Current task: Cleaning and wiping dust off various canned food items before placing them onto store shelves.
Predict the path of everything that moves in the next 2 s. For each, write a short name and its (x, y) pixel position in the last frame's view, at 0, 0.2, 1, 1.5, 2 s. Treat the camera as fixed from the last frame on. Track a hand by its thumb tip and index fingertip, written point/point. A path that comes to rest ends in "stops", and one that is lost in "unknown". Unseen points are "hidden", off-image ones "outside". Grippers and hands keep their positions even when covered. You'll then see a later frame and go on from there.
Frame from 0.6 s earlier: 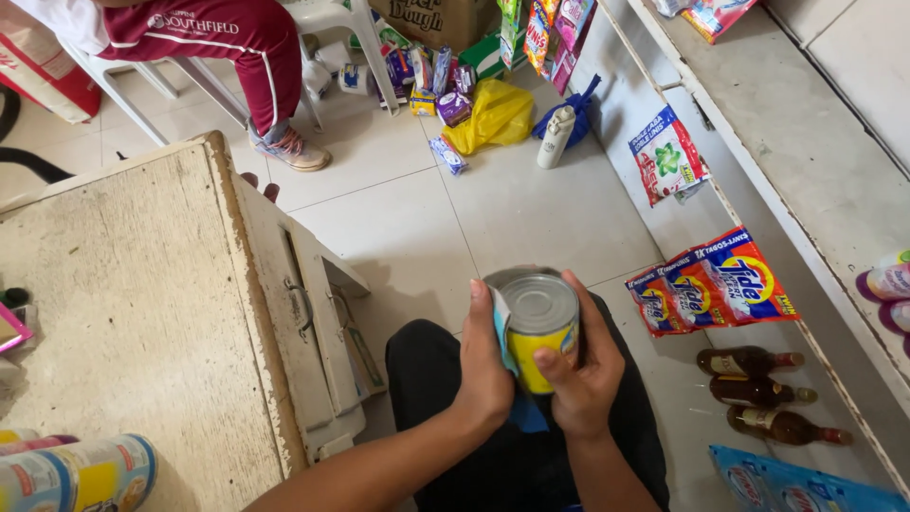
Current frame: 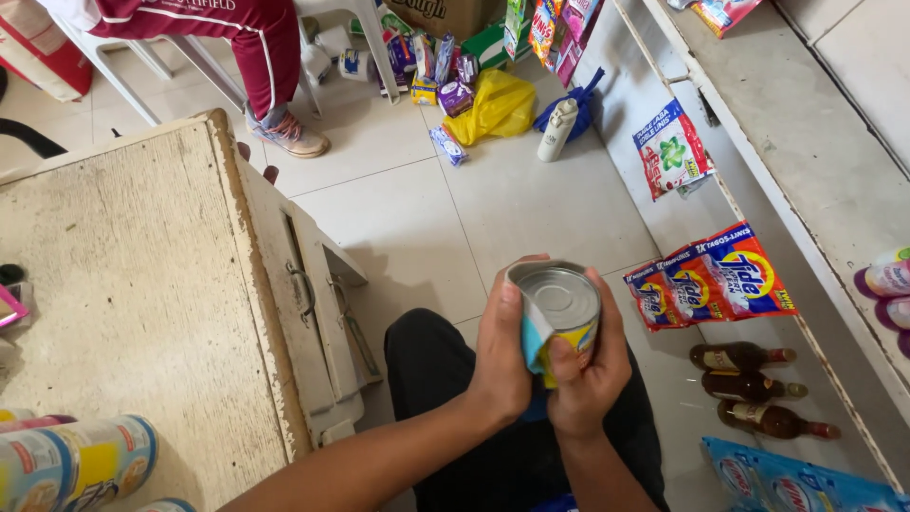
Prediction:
yellow-labeled food can: (562, 319) (557, 316) (555, 337) (548, 319) (549, 312)
blue and gray wiping cloth: (532, 333) (527, 334) (510, 344) (514, 318) (518, 319)
left hand: (502, 288)/(547, 263) (505, 292)/(547, 261) (524, 331)/(509, 297) (502, 301)/(503, 283) (493, 281)/(533, 293)
right hand: (556, 339)/(588, 278) (543, 343)/(586, 279) (543, 370)/(587, 289) (553, 344)/(576, 278) (577, 333)/(585, 275)

